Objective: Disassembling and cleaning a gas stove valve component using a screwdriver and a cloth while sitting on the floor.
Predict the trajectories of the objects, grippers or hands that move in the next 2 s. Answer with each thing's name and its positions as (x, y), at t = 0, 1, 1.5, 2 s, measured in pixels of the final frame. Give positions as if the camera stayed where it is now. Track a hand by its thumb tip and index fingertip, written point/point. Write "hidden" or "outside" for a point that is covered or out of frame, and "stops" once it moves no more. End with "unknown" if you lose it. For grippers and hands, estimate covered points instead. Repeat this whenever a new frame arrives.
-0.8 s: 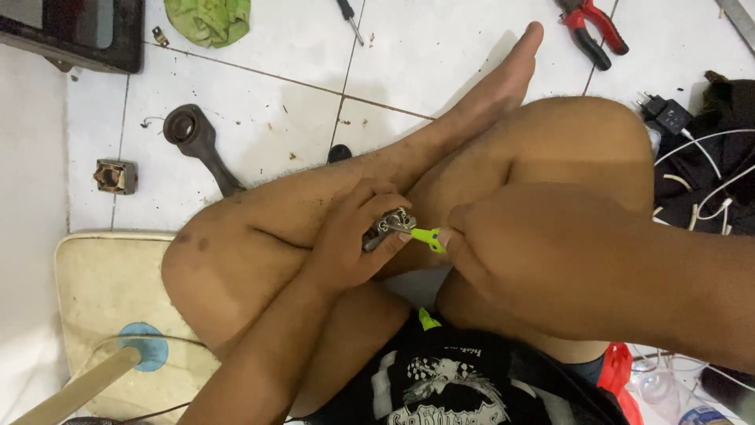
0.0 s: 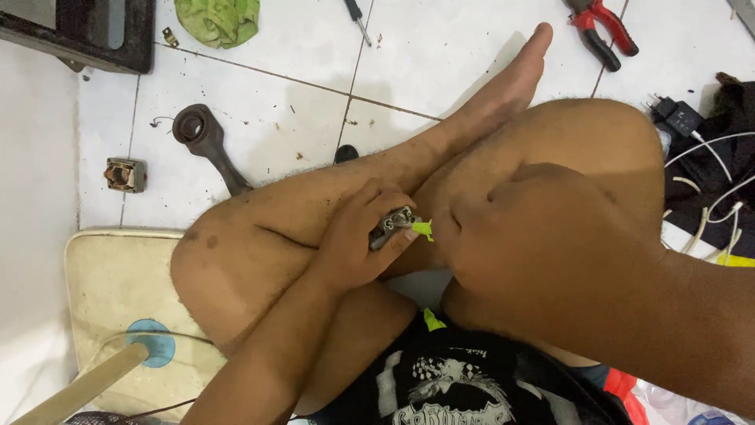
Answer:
metal gas stove valve: (392, 226) (441, 217) (431, 224) (426, 220)
neon green-handled scissors: (423, 229) (493, 222) (480, 232) (463, 219)
left hand: (414, 235)/(414, 210) (463, 225)/(456, 193) (454, 232)/(449, 209) (447, 226)/(442, 212)
right hand: (464, 299)/(502, 265) (529, 233)/(532, 241) (510, 260)/(528, 264) (509, 265)/(535, 273)

